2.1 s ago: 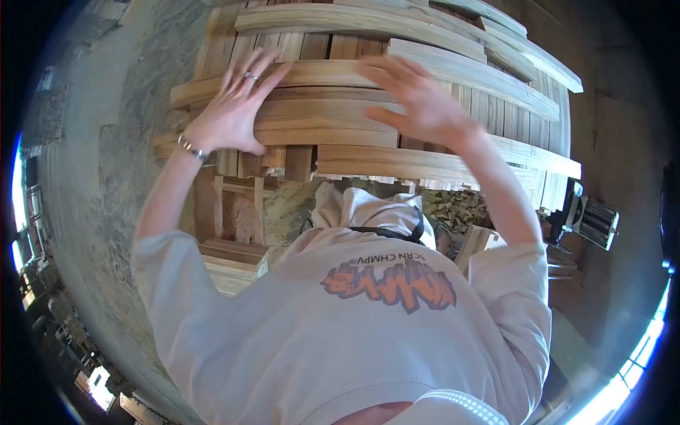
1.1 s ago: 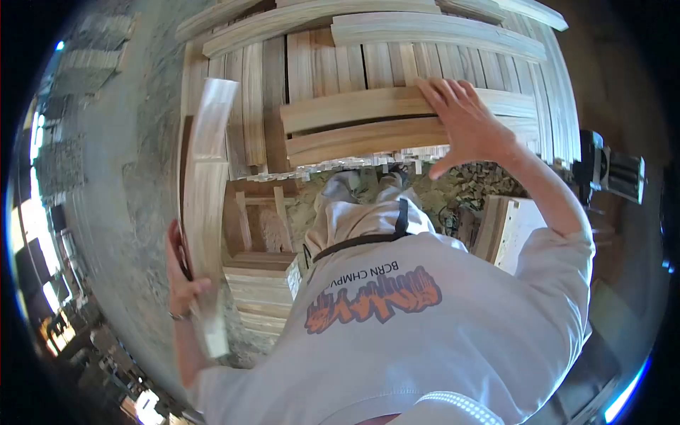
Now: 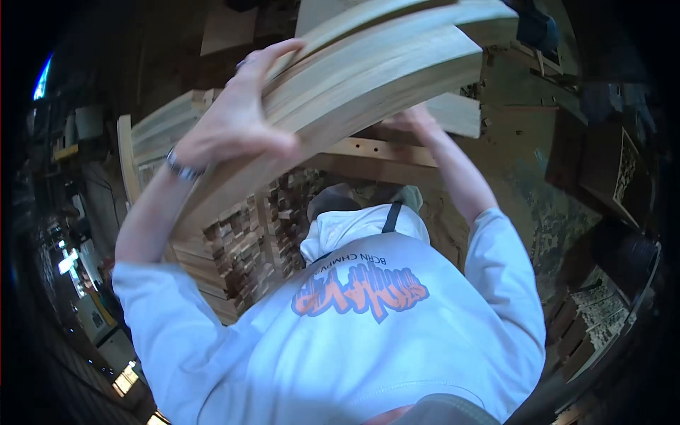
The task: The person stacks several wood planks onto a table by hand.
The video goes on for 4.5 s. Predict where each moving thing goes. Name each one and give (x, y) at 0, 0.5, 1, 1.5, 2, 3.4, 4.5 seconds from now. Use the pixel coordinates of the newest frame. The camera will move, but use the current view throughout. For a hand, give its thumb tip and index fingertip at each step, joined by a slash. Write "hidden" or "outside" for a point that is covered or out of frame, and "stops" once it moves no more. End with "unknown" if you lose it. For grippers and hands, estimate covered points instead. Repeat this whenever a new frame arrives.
bundle of wood planks: (340, 90) (395, 57) (379, 57) (379, 57) (379, 57) (373, 56) (368, 58)
pair of wood planks: (382, 112) (389, 103) (369, 106) (371, 112) (365, 124) stops
left hand: (294, 149)/(300, 43) (385, 72)/(416, 34) (278, 108)/(278, 109) (283, 91)/(289, 97) (275, 112)/(281, 113) (277, 58)/(286, 63) (281, 41)/(288, 44)
right hand: (375, 119)/(379, 80) (371, 124)/(371, 107) (462, 128)/(462, 131) (471, 104)/(467, 106) (464, 118)/(464, 125) (466, 76)/(470, 85) (462, 54)/(462, 58)

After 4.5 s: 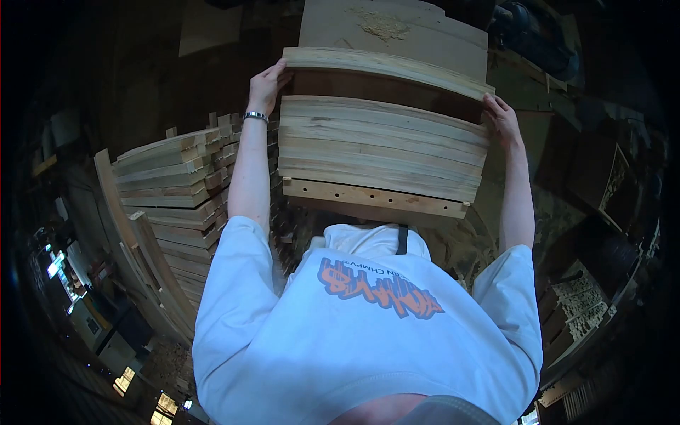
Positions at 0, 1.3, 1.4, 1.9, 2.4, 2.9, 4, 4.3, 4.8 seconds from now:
bundle of wood planks: (389, 96) (383, 109) (384, 100) (399, 10) outside outside (389, 102) (386, 113) (391, 104)
pair of wood planks: (380, 166) (378, 161) (381, 152) (392, 49) (392, 2) outside (380, 157) (377, 172) (386, 174)
sliding saw table with wooden fence: (388, 98) (387, 97) (389, 91) (398, 8) outside outside (388, 93) (382, 107) (382, 107)
left hand: (282, 60)/(288, 61) (403, 103)/(395, 83) (406, 97)/(397, 76) outside outside outside (410, 105)/(415, 78) (406, 126)/(414, 94) (372, 131)/(410, 77)
right hand: (487, 95)/(483, 93) (359, 171)/(376, 155) (363, 163)/(379, 148) (380, 45)/(395, 29) outside outside (366, 159)/(382, 140) (472, 127)/(490, 133) (375, 189)/(386, 159)

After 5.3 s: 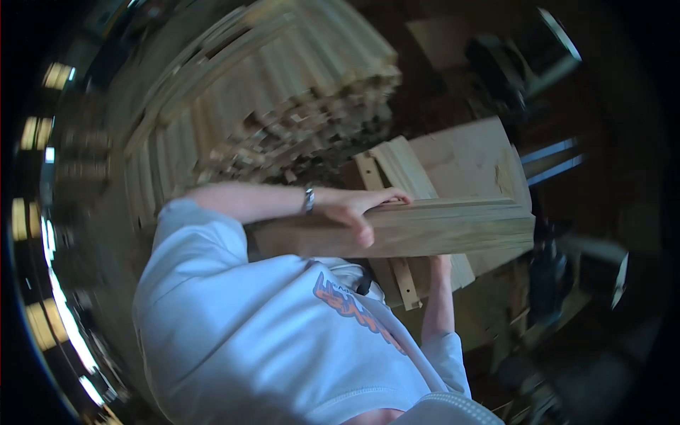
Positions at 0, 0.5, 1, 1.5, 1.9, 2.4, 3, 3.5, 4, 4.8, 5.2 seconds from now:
bundle of wood planks: (398, 228) (225, 303) (195, 315) (240, 292) (239, 304) (241, 307) hidden hidden hidden hidden hidden
pair of wood planks: (425, 207) (299, 228) (207, 312) (223, 294) (242, 290) (234, 297) (239, 311) (236, 313) (236, 313) hidden hidden
pair of wood planks: hidden hidden hidden hidden hidden hidden hidden hidden (152, 124) (201, 83) (169, 111)
left hand: (369, 251)/(412, 205) (216, 354)/(199, 323) (193, 346)/(187, 341) (225, 303)/(232, 309) (221, 314)/(228, 316) (241, 332)/(239, 340) (242, 331)/(239, 339) (246, 332)/(241, 337) (193, 304)/(190, 301) (204, 93)/(192, 75) (150, 133)/(146, 119)
right hand: (416, 219)/(442, 202) (299, 257)/(304, 219) (183, 308)/(188, 306) (222, 297)/(231, 299) (241, 294)/(248, 293) (233, 300)/(239, 295) (230, 309)/(241, 307) (225, 314)/(231, 305) (237, 273)/(243, 268) (189, 137)/(191, 125) (163, 122)/(154, 91)

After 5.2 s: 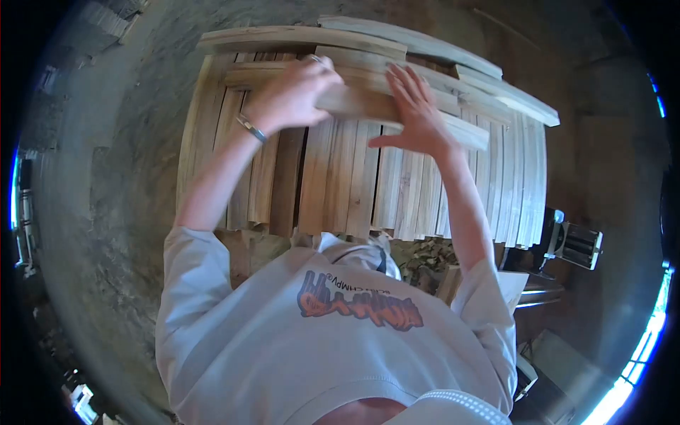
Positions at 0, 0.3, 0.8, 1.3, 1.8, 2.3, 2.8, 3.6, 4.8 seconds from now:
bundle of wood planks: (409, 51) (409, 51) (409, 51) (396, 53) (462, 124) (420, 113) (422, 120) (420, 116) (340, 103)
pair of wood planks: (367, 101) (353, 104) (392, 155) (395, 186) (395, 186) (395, 186) (400, 195) (397, 196) (501, 265)
left hand: (328, 110)/(338, 84) (369, 67)/(368, 55) (394, 106)/(402, 88) (324, 58)/(327, 32) (404, 58)/(401, 32) (427, 93)/(426, 51) (367, 120)/(376, 84) (345, 114)/(353, 61) (411, 118)/(446, 82)
right hand: (372, 128)/(391, 68) (352, 129)/(371, 73) (408, 183)/(434, 122) (444, 186)/(458, 123) (497, 145)/(503, 123) (404, 190)/(430, 132) (403, 231)/(429, 179) (399, 213)/(433, 173) (502, 288)/(541, 262)

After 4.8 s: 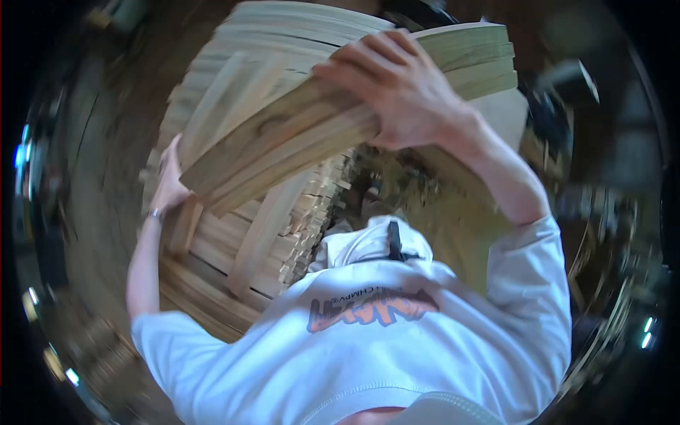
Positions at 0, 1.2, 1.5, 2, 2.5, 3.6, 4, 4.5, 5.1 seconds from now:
bundle of wood planks: (186, 228) (487, 113) (486, 111) (486, 111) (486, 111) (486, 111) (484, 109) (480, 115) (476, 115)
pair of wood planks: (345, 115) (482, 134) (478, 131) (469, 136) (471, 132) (470, 138) stops
left hand: (202, 172)/(178, 130) (478, 110)/(507, 102) (441, 79)/(432, 69) (414, 100)/(409, 100) (422, 89)/(416, 90) (419, 89)/(416, 93) (428, 73)/(424, 77) (418, 85)/(415, 88) (421, 68)/(418, 77)
right hand: (377, 118)/(329, 66) (507, 158)/(521, 158) (514, 173)/(509, 180) (516, 183)/(508, 185) (517, 165)/(511, 171) (516, 174)/(508, 180) (525, 160)/(520, 162) (519, 167)/(513, 169) (526, 151)/(517, 155)

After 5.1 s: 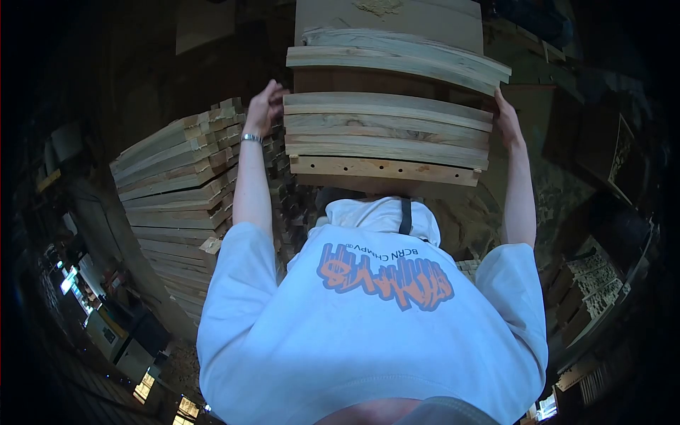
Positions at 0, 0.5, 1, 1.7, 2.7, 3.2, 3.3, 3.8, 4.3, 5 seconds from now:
bundle of wood planks: (398, 64) (392, 79) (396, 63) (388, 77) (388, 82) (387, 72) (388, 60) outside outside outside
pair of wood planks: (387, 138) (387, 138) (387, 138) (387, 138) (387, 138) (385, 125) (386, 113) (387, 6) outside outside
sliding saw table with wooden fence: (388, 87) (388, 87) (388, 87) (388, 87) (388, 87) (386, 68) (386, 57) outside outside outside
left hand: (276, 82)/(286, 84) (281, 82)/(290, 80) (280, 61)/(291, 66) (283, 63)/(287, 61) (404, 73)/(393, 51) (406, 66)/(393, 40) (407, 55)/(392, 29) outside outside outside
right hand: (492, 93)/(484, 95) (486, 106)/(491, 106) (499, 79)/(492, 82) (488, 89)/(483, 92) (456, 109)/(489, 93) (361, 147)/(378, 124) (362, 133)/(379, 110) (366, 16)/outside outside outside

